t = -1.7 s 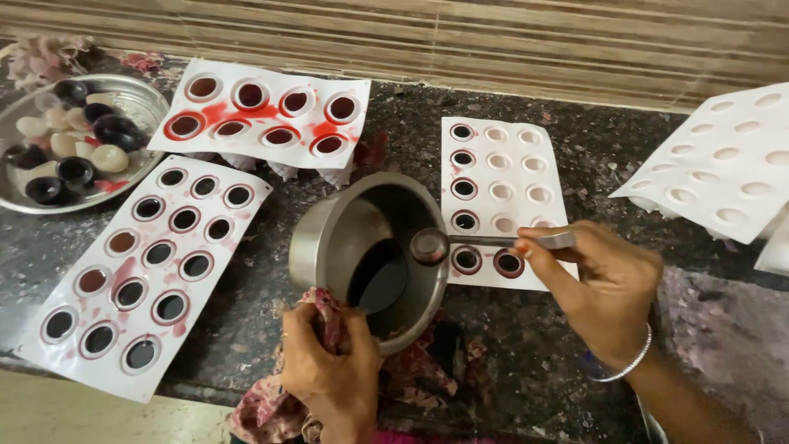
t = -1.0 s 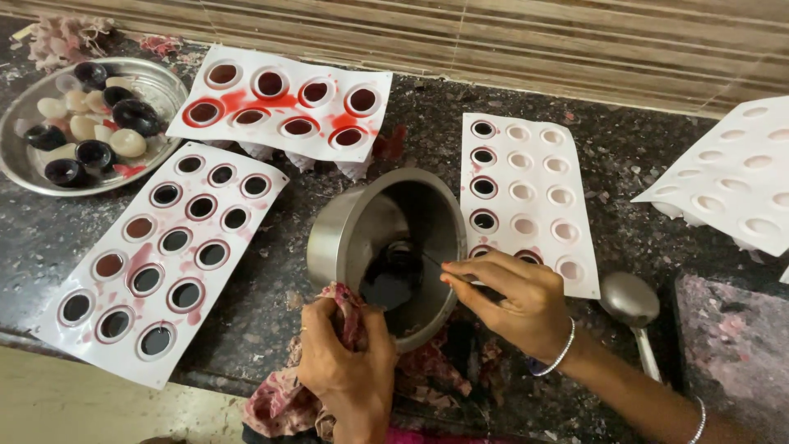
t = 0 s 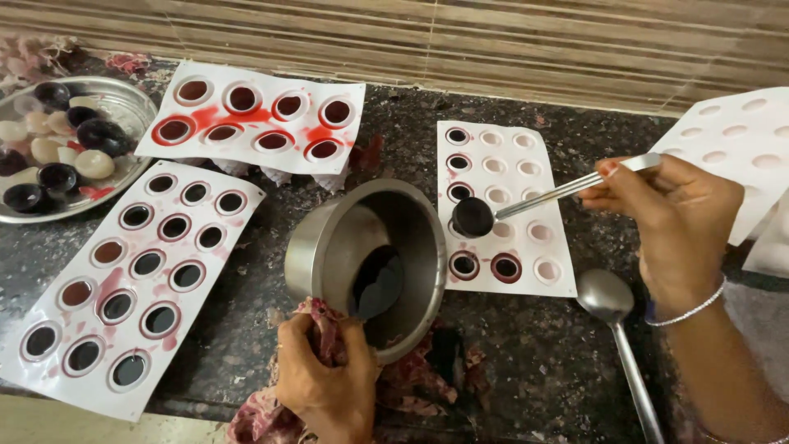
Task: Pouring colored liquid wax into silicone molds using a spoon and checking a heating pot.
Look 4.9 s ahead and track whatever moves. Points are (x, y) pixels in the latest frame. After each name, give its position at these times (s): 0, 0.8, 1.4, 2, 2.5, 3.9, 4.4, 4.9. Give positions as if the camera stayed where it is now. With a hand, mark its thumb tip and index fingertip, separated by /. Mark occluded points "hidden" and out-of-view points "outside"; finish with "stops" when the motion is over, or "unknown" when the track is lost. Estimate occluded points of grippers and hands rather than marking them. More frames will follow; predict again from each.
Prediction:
small steel ladle spoon: (542, 199) (581, 199) (594, 207) (592, 222) (589, 232) (410, 280) (430, 265) (544, 216)
right hand: (609, 166)/(603, 163) (623, 193)/(626, 183) (632, 213)/(644, 203) (627, 243)/(645, 231) (626, 265)/(641, 251) (423, 301)/(426, 286) (467, 248)/(464, 235) (608, 189)/(602, 188)

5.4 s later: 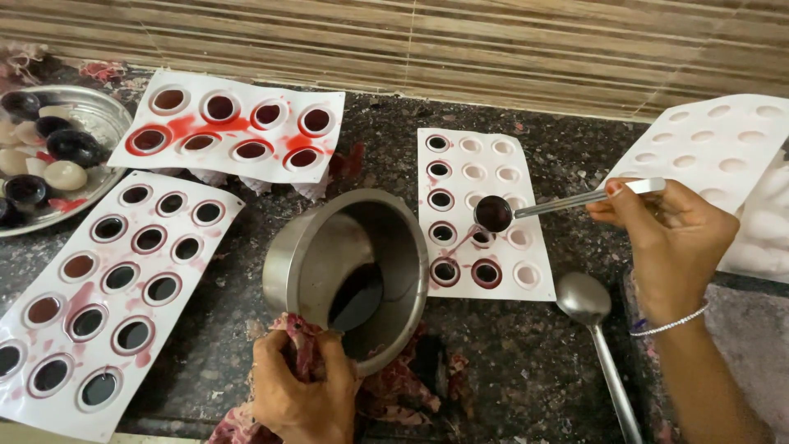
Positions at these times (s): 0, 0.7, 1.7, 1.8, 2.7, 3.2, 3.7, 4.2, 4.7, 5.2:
small steel ladle spoon: (557, 205) (557, 208) (538, 237) (538, 240) (450, 260) (383, 307) (410, 282) (523, 223) (565, 207) (552, 217)
right hand: (615, 181)/(613, 176) (600, 201)/(602, 196) (556, 258)/(565, 247) (553, 260)/(562, 251) (491, 264)/(493, 258) (399, 328)/(401, 314) (455, 263)/(452, 252) (585, 198)/(578, 191) (617, 190)/(612, 193) (593, 216)/(599, 212)

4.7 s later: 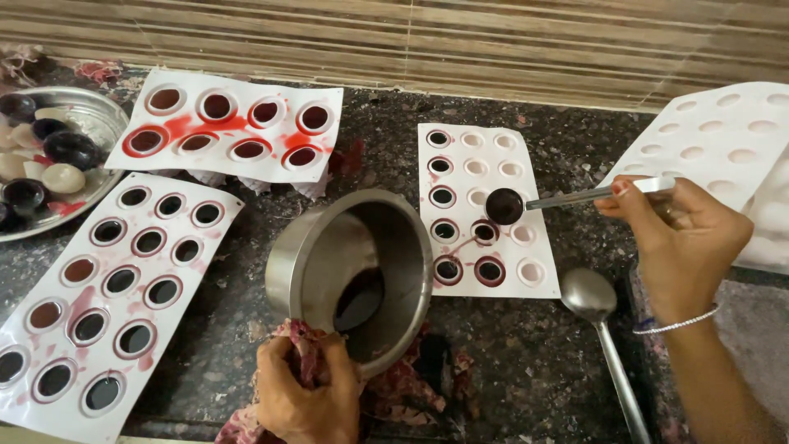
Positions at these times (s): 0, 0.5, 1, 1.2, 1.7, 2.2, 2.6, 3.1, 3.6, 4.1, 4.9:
small steel ladle spoon: (570, 199) (557, 209) (562, 211) (565, 211) (559, 222) (552, 235) (552, 233) (549, 231) (414, 282) (383, 301) (399, 285)
right hand: (624, 180)/(619, 183) (599, 208)/(606, 203) (601, 218)/(612, 211) (600, 220)/(614, 211) (593, 242)/(610, 231) (575, 274)/(590, 263) (578, 275)/(591, 268) (586, 267)/(601, 255) (448, 300)/(452, 289) (393, 329)/(393, 312) (438, 266)/(436, 256)

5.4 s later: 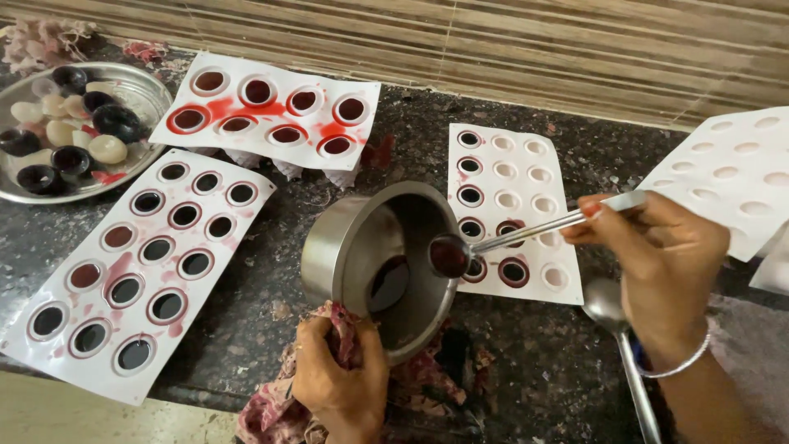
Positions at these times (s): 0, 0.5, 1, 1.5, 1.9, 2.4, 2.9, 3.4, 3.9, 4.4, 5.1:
small steel ladle spoon: (530, 232) (608, 200) (589, 213) (596, 211) (612, 200) (606, 190) (535, 213) (532, 218) (536, 216) (564, 201) (537, 178)
right hand: (594, 205)/(587, 200) (670, 181)/(664, 185) (635, 210)/(638, 211) (647, 208)/(650, 213) (677, 185)/(674, 181) (670, 175)/(665, 176) (573, 214)/(580, 204) (561, 228)/(573, 222) (569, 222)/(581, 214) (611, 199)/(613, 196) (567, 189)/(578, 185)

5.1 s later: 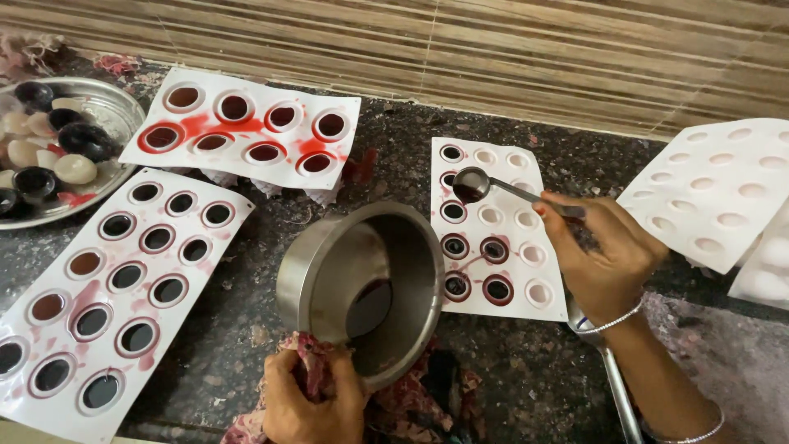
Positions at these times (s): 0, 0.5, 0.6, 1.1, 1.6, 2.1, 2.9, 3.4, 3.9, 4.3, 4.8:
small steel ladle spoon: (515, 191) (521, 199) (524, 193) (489, 249) (401, 317) (408, 312) (574, 216) (616, 207) (606, 195) (576, 195) (541, 205)
right hand: (546, 202)/(556, 198) (545, 215)/(556, 208) (555, 210)/(565, 200) (549, 242)/(546, 242) (414, 356)/(418, 338) (448, 307)/(443, 293) (643, 205)/(637, 199) (689, 193)/(679, 204) (672, 182)/(666, 183) (627, 190)/(627, 185) (570, 213)/(576, 202)

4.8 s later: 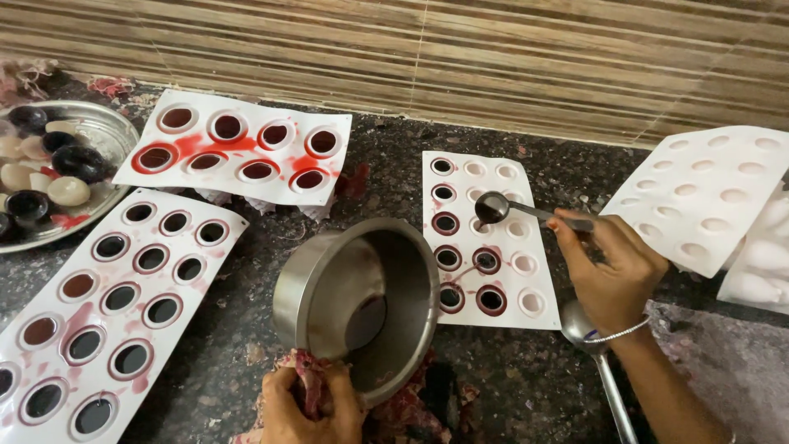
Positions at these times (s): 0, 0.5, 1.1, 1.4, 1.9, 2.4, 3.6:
steel pot: (357, 310) (356, 308) (362, 307) (361, 310) (341, 316) (355, 286) (505, 123)
small steel ladle spoon: (533, 212) (542, 215) (565, 208) (568, 212) (600, 209) (608, 259) (555, 200)
pink patterned rag: (308, 381) (308, 379) (318, 378) (317, 379) (297, 367) (309, 336) (375, 228)
left hand: (331, 367)/(317, 373) (334, 362)/(308, 366) (339, 358)/(314, 364) (337, 361)/(313, 364) (320, 358)/(298, 358) (331, 331)/(307, 324) (472, 170)/(474, 155)
right hand: (562, 219)/(567, 209) (559, 237)/(571, 227) (581, 245)/(596, 238) (603, 238)/(611, 230) (649, 227)/(646, 237) (680, 254)/(666, 244) (603, 175)/(590, 175)

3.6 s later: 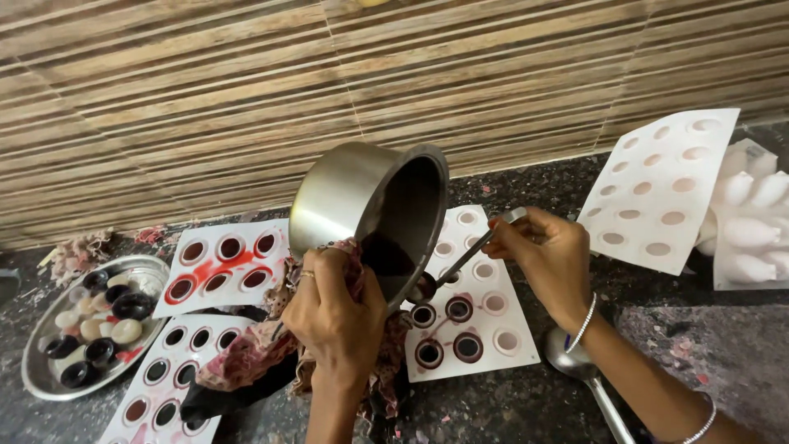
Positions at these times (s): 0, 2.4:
right hand: (498, 226)/(491, 226) (486, 238)/(488, 230)

